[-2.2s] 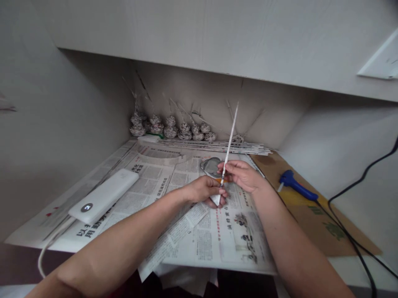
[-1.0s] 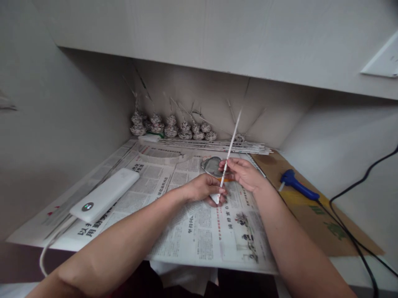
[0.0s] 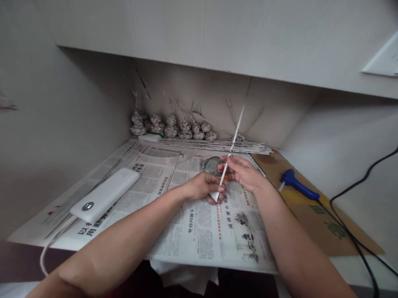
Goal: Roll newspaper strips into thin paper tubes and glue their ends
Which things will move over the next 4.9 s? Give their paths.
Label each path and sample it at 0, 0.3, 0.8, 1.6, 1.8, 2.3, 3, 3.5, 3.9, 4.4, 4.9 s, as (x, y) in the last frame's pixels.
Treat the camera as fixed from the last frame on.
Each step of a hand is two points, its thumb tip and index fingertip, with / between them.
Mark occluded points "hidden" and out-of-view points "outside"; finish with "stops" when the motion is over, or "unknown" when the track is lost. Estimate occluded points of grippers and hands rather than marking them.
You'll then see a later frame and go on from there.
rolled newspaper tube: (233, 146) (234, 145) (232, 143) (240, 141) (237, 140) (236, 140) (252, 143) (255, 160) (259, 167) (240, 186) (220, 213)
left hand: (229, 190)/(227, 194) (228, 190)/(227, 193) (228, 189)/(227, 192) (227, 187)/(225, 190) (228, 188)/(226, 190) (226, 188)/(227, 189) (218, 179)/(213, 176) (179, 143)/(178, 144) (160, 139)/(162, 141) (165, 140)/(167, 142) (171, 135)/(172, 140)
right hand: (227, 161)/(222, 162) (225, 162)/(224, 165) (225, 163)/(221, 164) (226, 162)/(224, 165) (223, 164)/(222, 166) (224, 165)/(222, 167) (226, 157)/(229, 164) (224, 158)/(222, 160) (195, 190)/(188, 188) (247, 198)/(244, 186) (234, 237)/(233, 240)

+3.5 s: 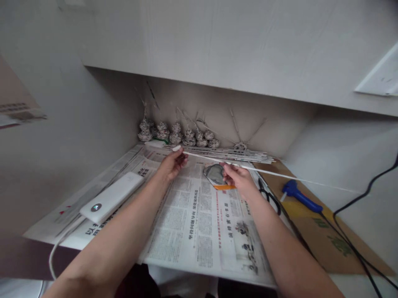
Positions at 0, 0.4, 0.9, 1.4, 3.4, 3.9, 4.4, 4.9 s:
rolled newspaper tube: (255, 170) (260, 176) (240, 194) (220, 221) (216, 219) (216, 215) (214, 220) (224, 215)
left hand: (183, 151)/(182, 152) (165, 146)/(167, 148) (170, 147)/(172, 149) (176, 143)/(177, 148) (179, 146)/(179, 151) (178, 147)/(178, 151) (181, 149)/(182, 154) (184, 152)/(185, 155)
right hand: (225, 166)/(223, 168) (196, 196)/(190, 194) (247, 206)/(244, 194) (233, 245)/(233, 249) unknown

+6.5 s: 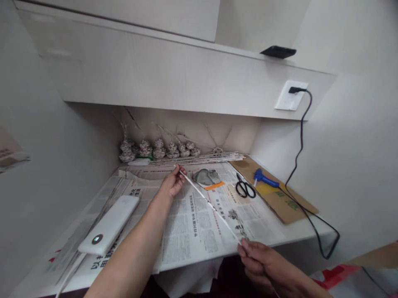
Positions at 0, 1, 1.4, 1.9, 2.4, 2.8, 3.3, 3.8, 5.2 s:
left hand: (178, 165)/(180, 167) (171, 164)/(173, 166) (174, 165)/(176, 167) (179, 167)/(181, 169) (181, 167)/(183, 170) (180, 166)/(183, 168) (182, 166)/(186, 170) (186, 167)/(189, 171) (189, 169)/(193, 171)
right hand: (242, 237)/(242, 257) (251, 241)/(253, 264) (246, 230)/(237, 246) (225, 217)/(222, 230) (222, 220)/(222, 230) (219, 214)/(221, 228) (215, 206)/(216, 217) (205, 194)/(204, 205) (204, 192)/(204, 201)

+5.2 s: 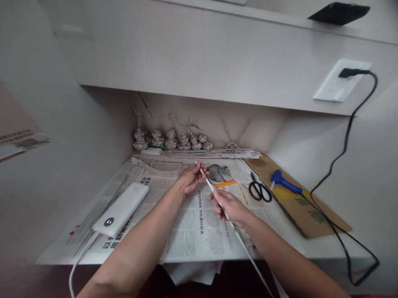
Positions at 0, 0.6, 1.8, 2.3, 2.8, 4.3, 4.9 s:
left hand: (200, 163)/(203, 166) (204, 165)/(208, 168) (199, 162)/(204, 164) (201, 164)/(206, 166) (205, 168)/(209, 168) (210, 174)/(213, 170) (213, 174)/(213, 172)
right hand: (214, 190)/(213, 199) (211, 181)/(210, 191) (225, 197)/(219, 207) (223, 198)/(218, 207) (213, 187)/(212, 195) (208, 168)/(209, 169) (211, 165)/(213, 170)

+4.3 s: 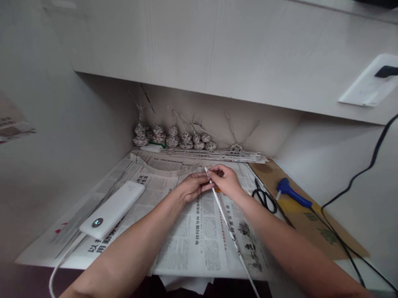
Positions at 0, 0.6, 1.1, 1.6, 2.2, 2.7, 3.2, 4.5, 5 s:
rolled newspaper tube: (230, 229) (232, 236) (237, 239) (236, 240) (235, 245) (235, 246) (234, 244) (237, 246) (241, 246)
blue hot glue gun: (291, 192) (291, 192) (289, 191) (285, 188) (242, 193) (240, 197) (243, 197) (282, 198) (290, 192)
left hand: (211, 178)/(214, 174) (214, 179)/(215, 176) (213, 180)/(213, 177) (216, 182)/(215, 176) (223, 184)/(219, 178) (222, 183)/(219, 176) stops
right hand: (210, 171)/(211, 173) (213, 169)/(215, 174) (291, 195)/(288, 187) (282, 195)/(279, 187) (243, 206)/(241, 204) (243, 208)/(238, 197) (248, 210)/(244, 197) (289, 209)/(285, 195) (295, 197)/(294, 188)

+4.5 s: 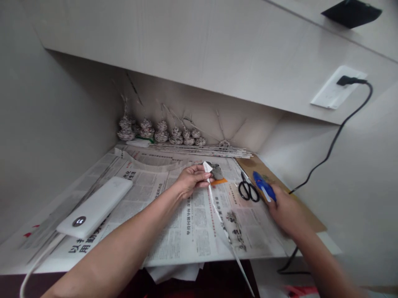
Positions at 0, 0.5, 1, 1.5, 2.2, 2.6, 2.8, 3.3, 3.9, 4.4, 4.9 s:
rolled newspaper tube: (226, 231) (229, 231) (227, 226) (231, 222) (230, 222) (230, 222) (228, 222) (226, 225) (225, 225) (220, 210) (245, 191)
left hand: (211, 175)/(208, 171) (210, 175)/(208, 172) (208, 173)/(207, 171) (207, 172)/(207, 170) (205, 171)/(204, 169) (204, 169)/(203, 169) (204, 169)/(205, 169) (206, 172)/(208, 169) (205, 169)/(205, 169) (181, 152)/(182, 153) (187, 163)/(187, 165)
right hand: (269, 196)/(267, 185) (274, 187)/(274, 179) (227, 192)/(226, 189) (213, 189)/(209, 197) (215, 190)/(213, 200) (213, 193)/(211, 199) (215, 192)/(212, 202) (214, 192)/(210, 202) (215, 194)/(212, 205) (237, 234)/(241, 248) (244, 176)/(242, 179)

